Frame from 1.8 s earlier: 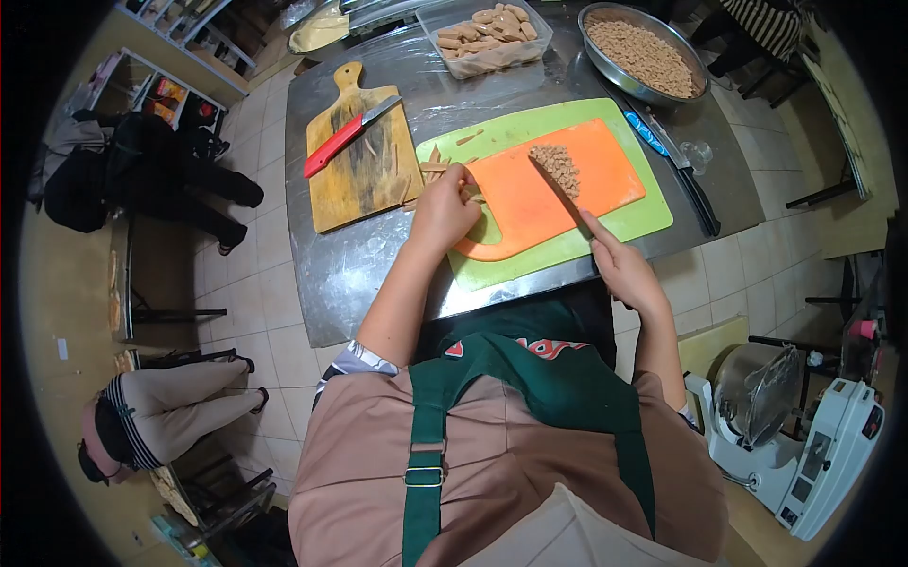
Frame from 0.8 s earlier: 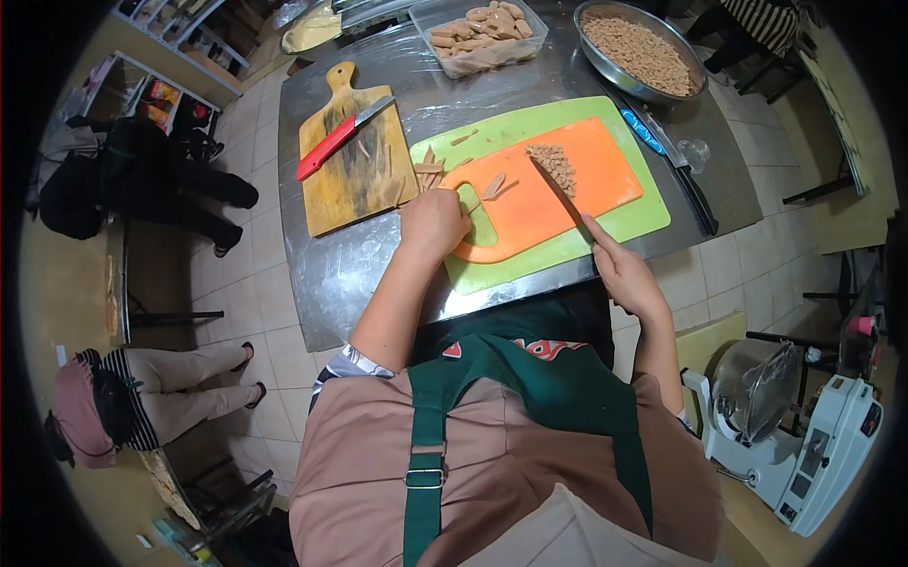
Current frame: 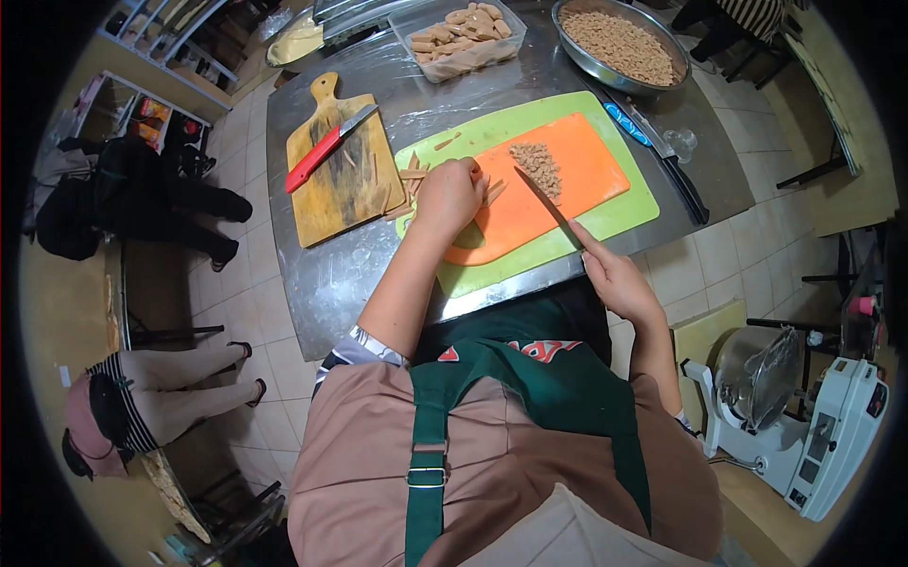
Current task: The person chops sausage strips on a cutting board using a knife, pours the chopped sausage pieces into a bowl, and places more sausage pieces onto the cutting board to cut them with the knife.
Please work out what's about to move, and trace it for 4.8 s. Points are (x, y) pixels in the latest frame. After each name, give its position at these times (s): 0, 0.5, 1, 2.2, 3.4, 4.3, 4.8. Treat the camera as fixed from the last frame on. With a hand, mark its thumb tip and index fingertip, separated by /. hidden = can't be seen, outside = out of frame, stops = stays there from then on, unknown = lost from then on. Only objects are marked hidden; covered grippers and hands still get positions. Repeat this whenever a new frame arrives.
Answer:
dark-bladed kitchen knife: (555, 213) (537, 212) (522, 202) (510, 182) (554, 203) (543, 204) (546, 206)
left hand: (484, 176)/(471, 177) (474, 175)/(467, 171) (482, 171)/(467, 163) (482, 164)/(467, 146) (483, 169)/(487, 161) (501, 196)/(498, 188) (414, 180)/(413, 175)
right hand: (589, 257)/(575, 221) (570, 255)/(556, 218) (551, 242)/(539, 207) (538, 217)/(522, 182) (595, 253)/(577, 212) (572, 253)/(558, 214) (577, 254)/(564, 215)

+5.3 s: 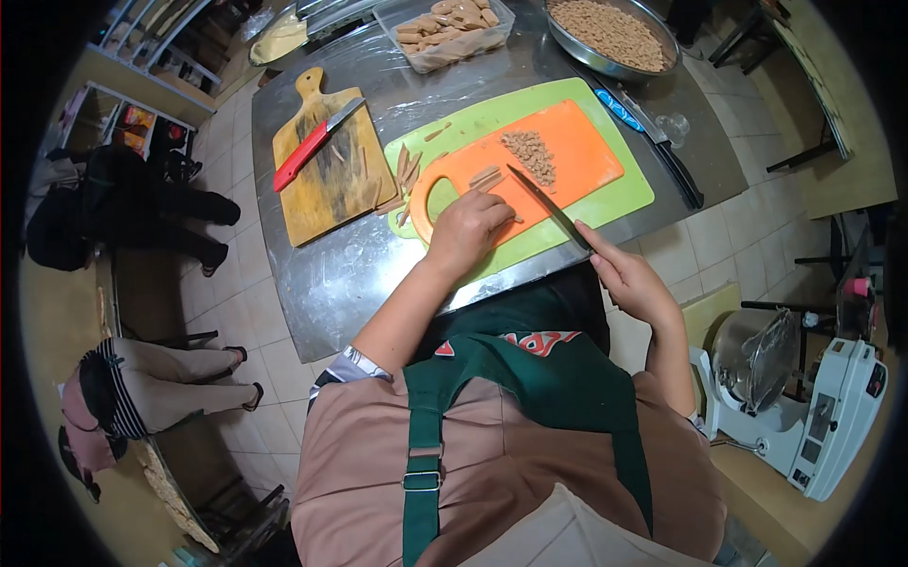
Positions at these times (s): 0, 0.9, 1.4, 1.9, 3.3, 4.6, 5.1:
dark-bladed kitchen knife: (553, 211) (539, 234) (526, 227) (549, 243) (578, 234) (552, 211) (538, 206)
sausage slice: (514, 218) (506, 219) (506, 220) (507, 220) (478, 189) hidden hidden
left hand: (509, 223)/(509, 215) (510, 227)/(506, 223) (510, 227)/(505, 224) (510, 230)/(507, 224) (414, 164)/(404, 161) (490, 200)/(497, 177) (495, 196)/(491, 173)
right hand: (597, 259)/(580, 223) (585, 278)/(561, 242) (568, 270)/(546, 231) (606, 293)/(580, 257) (629, 282)/(606, 244) (584, 261)/(572, 222) (567, 257)/(555, 215)

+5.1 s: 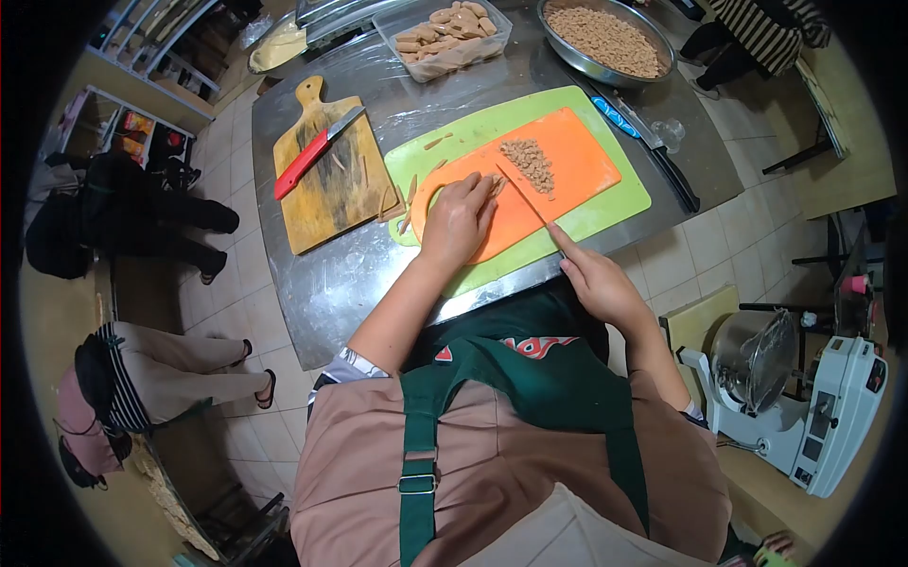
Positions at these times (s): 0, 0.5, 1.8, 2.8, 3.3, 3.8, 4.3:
dark-bladed kitchen knife: (536, 213) (534, 216) (531, 218) (533, 215) (524, 212) (518, 210) (522, 221)

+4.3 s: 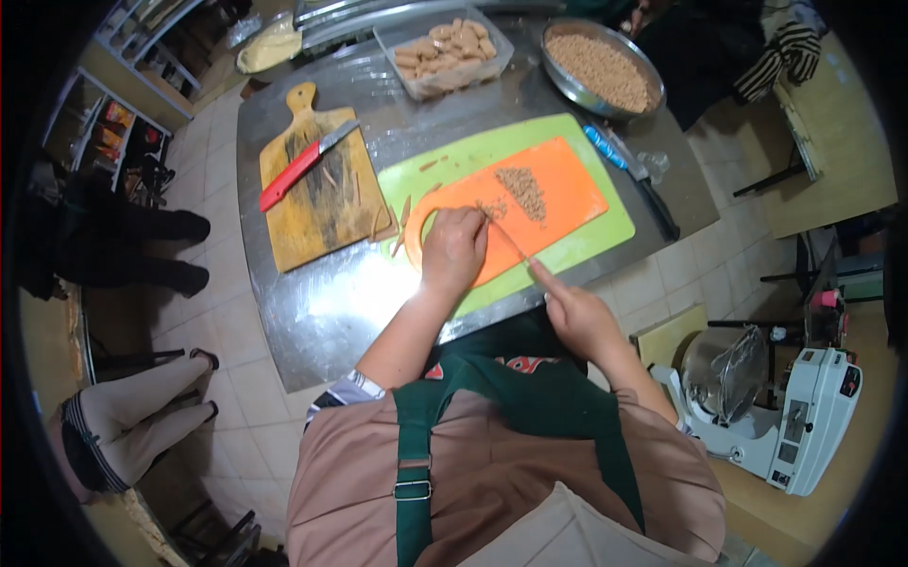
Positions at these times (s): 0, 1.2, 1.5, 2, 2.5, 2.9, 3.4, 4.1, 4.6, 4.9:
right hand: (552, 300)/(536, 258) (535, 289)/(521, 247) (546, 305)/(533, 262) (554, 307)/(537, 269) (545, 299)/(528, 259) (552, 298)/(533, 256) (547, 294)/(527, 254) (562, 298)/(545, 257) (543, 287)/(525, 247) (539, 289)/(523, 249)

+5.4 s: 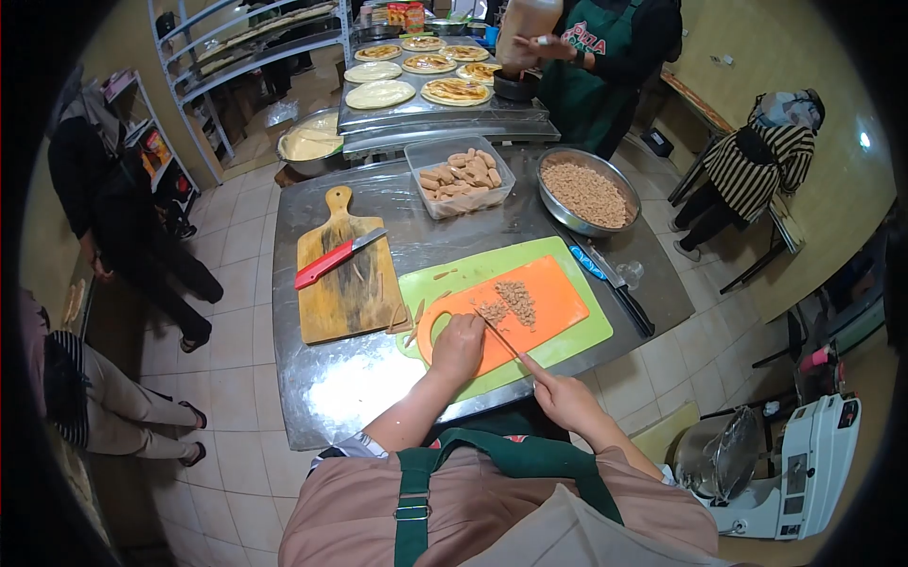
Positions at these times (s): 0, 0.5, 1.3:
dark-bladed kitchen knife: (511, 347) (507, 350) (494, 338)

